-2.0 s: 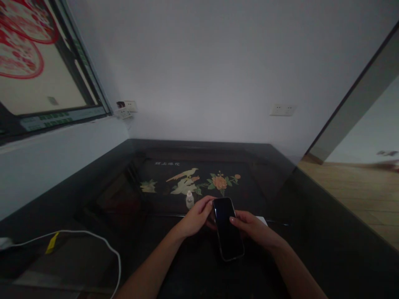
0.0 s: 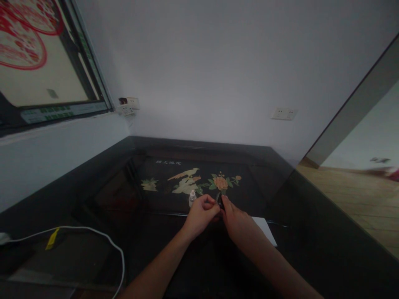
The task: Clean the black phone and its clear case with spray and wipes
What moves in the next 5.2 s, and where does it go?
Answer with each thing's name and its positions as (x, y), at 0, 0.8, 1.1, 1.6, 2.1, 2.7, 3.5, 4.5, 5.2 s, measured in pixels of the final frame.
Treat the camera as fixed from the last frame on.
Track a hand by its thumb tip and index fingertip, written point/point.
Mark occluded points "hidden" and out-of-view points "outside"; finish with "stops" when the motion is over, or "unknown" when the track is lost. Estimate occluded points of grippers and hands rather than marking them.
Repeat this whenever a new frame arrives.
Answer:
black smartphone: (222, 208) (222, 210) (223, 211) (222, 213) (224, 211) (244, 210) (239, 217) (237, 227) (236, 234)
clear patterned phone case: (219, 204) (221, 210) (221, 211) (220, 215) (221, 217) (221, 235) (221, 229) (209, 211) (209, 211)
left hand: (222, 207)/(215, 205) (219, 206)/(221, 197) (219, 206)/(220, 200) (216, 205)/(218, 203) (217, 204)/(219, 205) (218, 201)/(218, 209) (225, 223)/(217, 201) (242, 272)/(229, 193) (243, 271)/(242, 200)
right hand: (224, 212)/(222, 199) (230, 217)/(222, 204) (230, 217)/(222, 206) (231, 220)/(221, 208) (233, 216)/(223, 205) (251, 190)/(243, 190) (240, 196)/(235, 198) (230, 203)/(228, 208) (243, 206)/(230, 211)

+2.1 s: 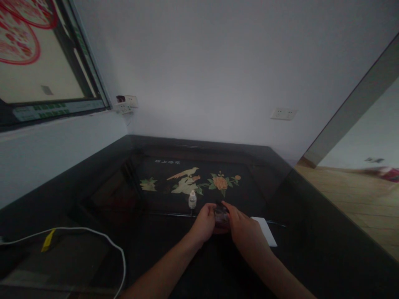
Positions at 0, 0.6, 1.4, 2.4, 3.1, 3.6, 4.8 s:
black smartphone: (224, 212) (245, 211) (239, 218) (237, 228) (237, 235) (238, 237) (237, 233)
clear patterned phone case: (221, 218) (221, 236) (220, 229) (209, 211) stops
left hand: (217, 205)/(219, 206) (218, 202)/(218, 209) (225, 224)/(217, 201) (242, 273)/(230, 194) (243, 272)/(242, 201) (245, 270)/(247, 204) (242, 267)/(242, 209)
right hand: (233, 217)/(223, 205) (251, 190)/(243, 191) (241, 197)/(235, 198) (231, 203)/(228, 208) (243, 207)/(230, 211) (239, 215)/(234, 212) (247, 217)/(244, 210)

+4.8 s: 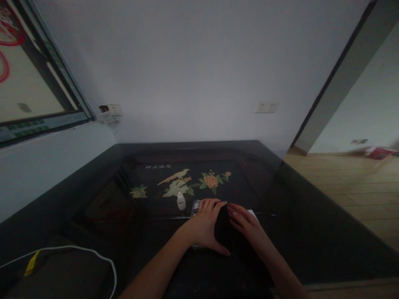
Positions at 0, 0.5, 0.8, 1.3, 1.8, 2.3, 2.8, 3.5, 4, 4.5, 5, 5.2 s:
black smartphone: (224, 228) (223, 229) (223, 229) (221, 228) (220, 228) (214, 222) stops
left hand: (229, 260)/(228, 204) (229, 259)/(228, 206) (230, 259)/(228, 205) (228, 259)/(229, 205) (228, 260)/(228, 205) (221, 223)/(220, 210) (168, 183)/(172, 187) (185, 211)/(181, 196) (182, 208)/(179, 203) stops
right hand: (232, 212)/(230, 206) (232, 214)/(228, 207) (230, 217)/(226, 206) (225, 221)/(224, 208) (224, 224)/(223, 209) (232, 219)/(229, 210) (236, 226)/(232, 221) (187, 203)/(188, 197) (179, 200)/(179, 200) (179, 202)/(176, 200) (177, 201)/(179, 192) (178, 201)/(181, 192)

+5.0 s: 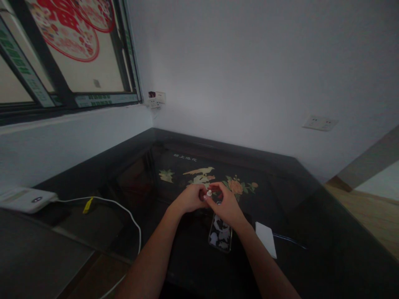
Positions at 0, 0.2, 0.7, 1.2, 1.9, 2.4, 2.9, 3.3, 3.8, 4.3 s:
white dropper cap: (209, 193) (209, 192) (209, 192) (210, 192) (210, 192) (230, 179) (275, 206) (277, 213) (275, 214) (274, 215)
left hand: (208, 204)/(205, 199) (207, 204)/(205, 200) (208, 204)/(205, 199) (208, 204)/(205, 199) (207, 203)/(205, 199) (210, 204)/(205, 198) (211, 186)/(208, 176) (269, 270)/(266, 252) outside/(284, 267) outside/(277, 265)
right hand: (207, 197)/(209, 188) (207, 196)/(211, 188) (208, 196)/(210, 186) (209, 196)/(209, 184) (206, 197)/(208, 188) (227, 181)/(228, 174) (276, 205)/(272, 199) (280, 212)/(274, 206) (278, 211)/(270, 207) (276, 213)/(269, 212)

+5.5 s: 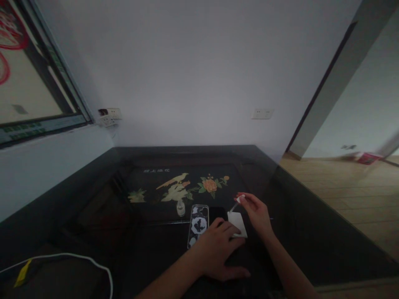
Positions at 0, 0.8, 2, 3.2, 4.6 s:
white dropper cap: (239, 200) (230, 193) (178, 200) stops
left hand: (251, 281)/(247, 243) (186, 212)/(181, 195) (183, 211)/(184, 202) (183, 212)/(185, 201) (184, 212)/(181, 208)
right hand: (240, 197)/(239, 195) (230, 190)/(231, 189) (178, 202)/(177, 200) (181, 205)/(177, 198) (181, 205)/(180, 196)

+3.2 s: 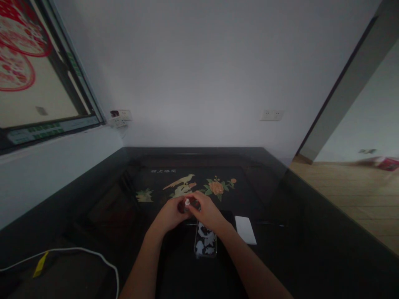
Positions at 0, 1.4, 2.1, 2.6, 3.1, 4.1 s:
left hand: (190, 214)/(192, 203) (191, 214)/(188, 210) (190, 214)/(190, 207) (192, 213)/(189, 207) (191, 213)/(189, 209) (192, 224)/(184, 241)
right hand: (188, 207)/(184, 200) (189, 207)/(187, 197) (189, 207)/(183, 199) (191, 205)/(186, 194) (189, 207)/(187, 197) (246, 215)/(244, 210)

